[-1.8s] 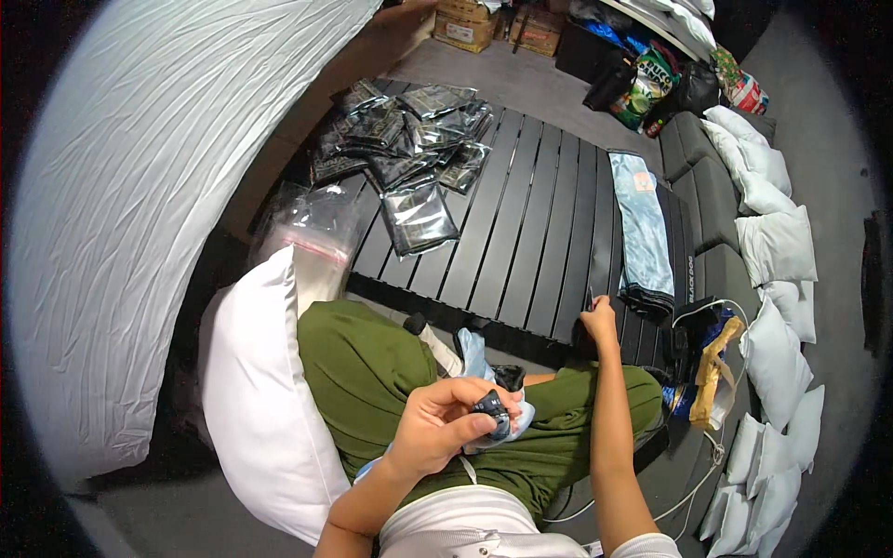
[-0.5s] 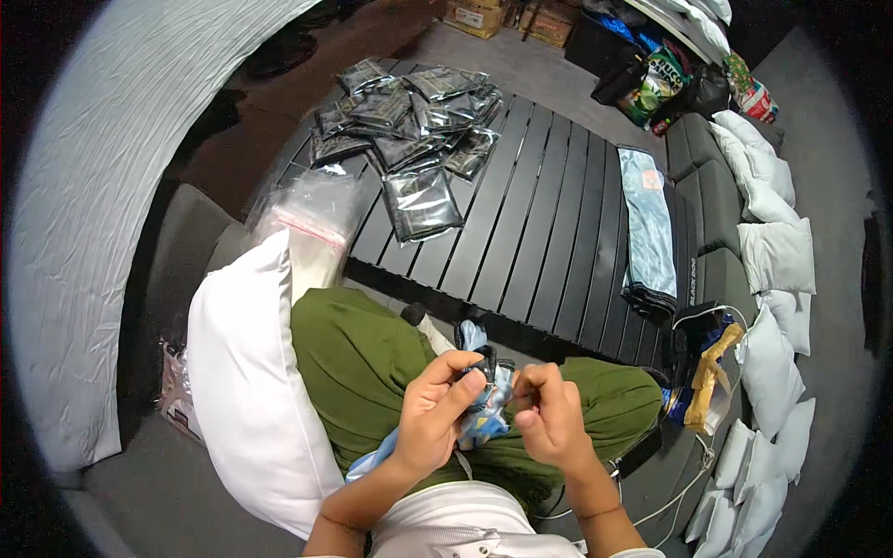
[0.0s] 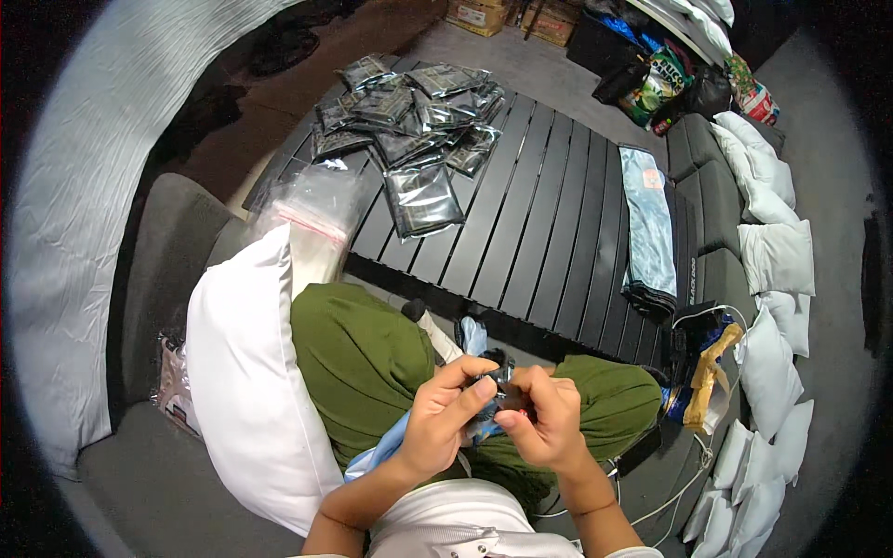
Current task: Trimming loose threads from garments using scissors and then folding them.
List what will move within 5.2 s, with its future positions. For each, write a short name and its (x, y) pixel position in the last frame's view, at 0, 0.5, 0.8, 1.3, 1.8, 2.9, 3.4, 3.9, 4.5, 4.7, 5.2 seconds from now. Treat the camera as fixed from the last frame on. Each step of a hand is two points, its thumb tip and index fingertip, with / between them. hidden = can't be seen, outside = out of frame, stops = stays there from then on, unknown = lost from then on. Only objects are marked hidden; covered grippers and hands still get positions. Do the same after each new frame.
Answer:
red thread snips: (512, 400) (528, 396) (524, 403) (526, 408) (531, 408) (599, 425) (613, 411) (567, 400) (561, 408) (562, 401) (561, 410)
light blue and black arm sleeve: (487, 395) (486, 396) (487, 396) (487, 400) (486, 399) (508, 399) (519, 404) (519, 411) (509, 414) (508, 413) (498, 413)
left hand: (480, 385)/(497, 375) (472, 380)/(493, 377) (466, 372)/(487, 370) (474, 378)/(486, 366) (480, 395)/(483, 374) (492, 371)/(504, 370) (521, 391)/(513, 366) (515, 394)/(512, 373) (510, 402)/(522, 375) (509, 399)/(520, 374) (502, 391)/(511, 379)
right hand: (491, 415)/(512, 394) (510, 409)/(529, 392) (495, 420)/(520, 394) (501, 422)/(524, 393) (508, 412)/(526, 392) (533, 406)/(577, 408) (606, 419)/(603, 402) (524, 423)/(561, 396) (517, 423)/(565, 403) (528, 413)/(576, 403) (516, 429)/(567, 402)

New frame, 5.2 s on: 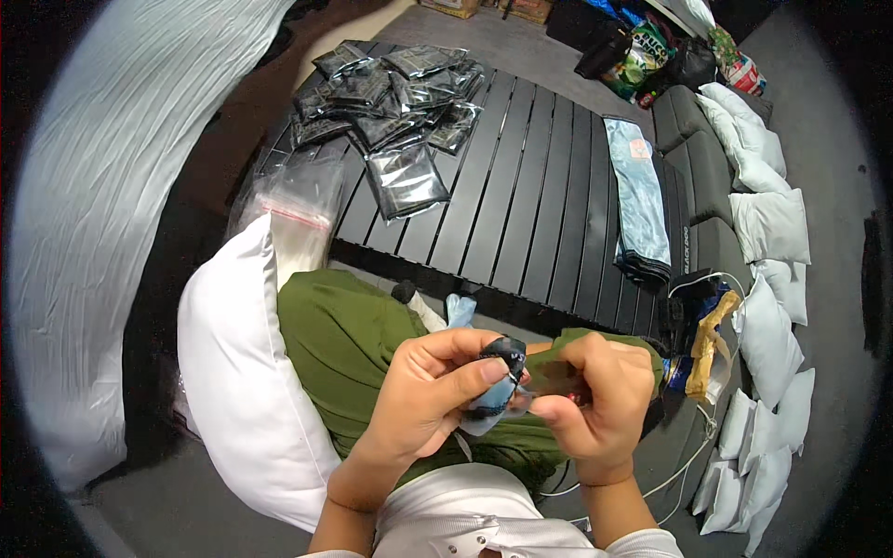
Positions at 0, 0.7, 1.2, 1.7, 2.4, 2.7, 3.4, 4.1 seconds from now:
red thread snips: (558, 382) (540, 385) (559, 395) (547, 398) (552, 398) (545, 390) (605, 365) (562, 398)
light blue and black arm sleeve: (491, 388) (484, 396) (491, 399) (491, 408) (493, 404) (492, 400) (503, 390) (503, 387)
left hand: (493, 364)/(503, 352) (488, 380)/(498, 358) (497, 381)/(501, 368) (505, 392)/(512, 371) (507, 384)/(510, 367) (499, 388)/(513, 361) (502, 389)/(495, 334) (511, 421)/(517, 368)
right hand: (512, 404)/(564, 373) (505, 400)/(559, 382) (509, 424)/(565, 384) (508, 420)/(568, 390) (508, 425)/(565, 384) (511, 410)/(566, 384) (570, 379)/(597, 358) (529, 420)/(568, 389)

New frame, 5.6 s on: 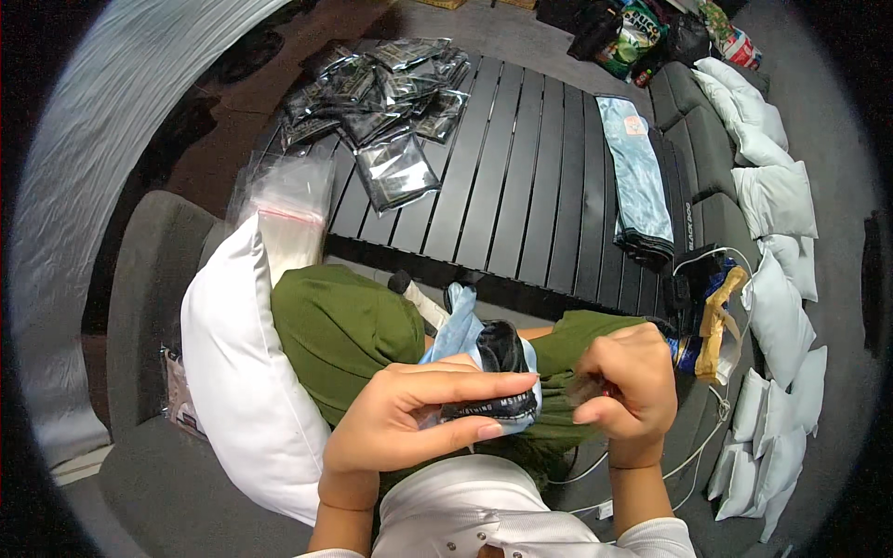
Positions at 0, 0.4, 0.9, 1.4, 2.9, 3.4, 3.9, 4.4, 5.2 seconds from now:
red thread snips: (586, 389) (558, 407) (590, 397) (547, 405) (542, 393) (567, 392) (558, 386) (540, 372) (583, 265)
light blue and black arm sleeve: (491, 370) (490, 368) (490, 369) (493, 370) (489, 365) (490, 369) (488, 366) (485, 355) (480, 349)
left hand: (496, 436)/(517, 376) (498, 445)/(512, 384) (497, 443)/(513, 383) (495, 437)/(484, 334) (488, 426)/(468, 317) (488, 426)/(465, 316) (482, 423)/(457, 313) (488, 411)/(460, 305) (476, 317)/(482, 288)
right hand: (557, 443)/(593, 389) (531, 453)/(575, 397) (551, 445)/(593, 392) (506, 440)/(566, 393) (505, 408)/(570, 392) (523, 406)/(585, 387) (513, 414)/(578, 380) (511, 394)/(568, 363) (534, 278)/(541, 236)

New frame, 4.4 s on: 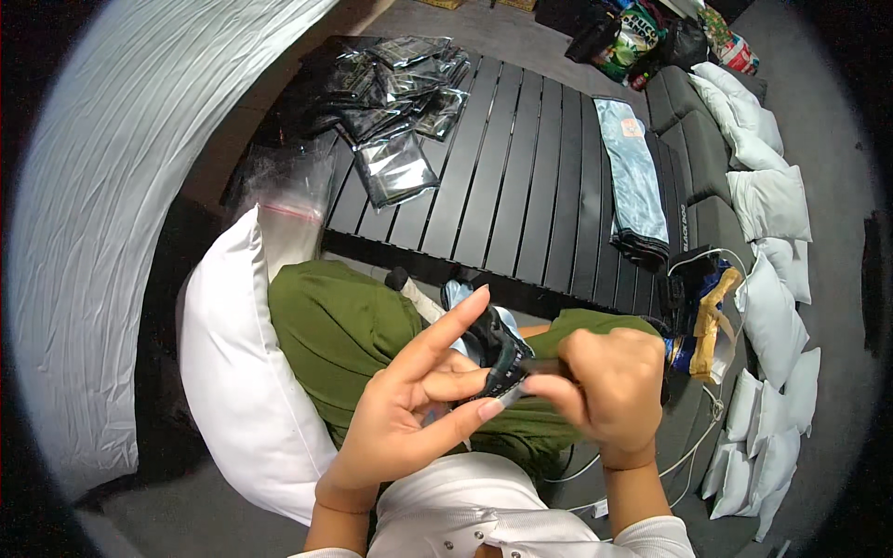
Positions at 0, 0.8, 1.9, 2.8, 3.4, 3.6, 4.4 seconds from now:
red thread snips: (547, 370) (595, 258) stops
light blue and black arm sleeve: (494, 352) (483, 346) (584, 439) (529, 229) (505, 132) (512, 178) (497, 209)
left hand: (497, 409)/(468, 301) (481, 314)/(486, 285) (718, 365)/(736, 257) (557, 203)/(529, 195) (450, 18)/(481, 37) (388, 113)/(397, 123) (368, 156)/(386, 162)
right hand: (519, 391)/(575, 360) (537, 276)/(544, 234) (637, 363)/(685, 304) (587, 164)/(581, 166) (594, 249)/(578, 231) (632, 196)/(625, 201) (606, 208)/(602, 216)

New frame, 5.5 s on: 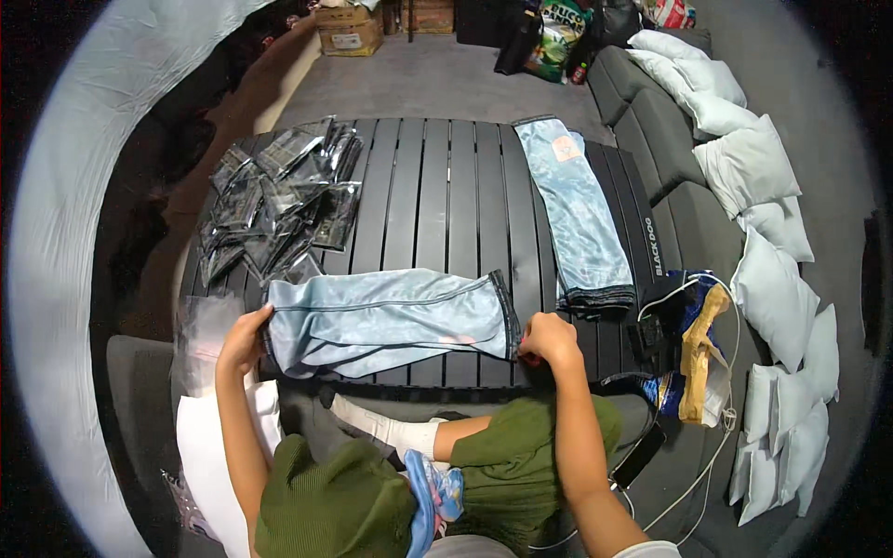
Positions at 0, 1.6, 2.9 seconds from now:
light blue and black arm sleeve: (388, 321) (393, 398) (378, 249)
left hand: (268, 304)/(281, 314) (482, 475)/(495, 441) (216, 227)/(234, 227)
right hand: (525, 353)/(536, 342) (466, 415)/(457, 396) (645, 190)/(619, 186)

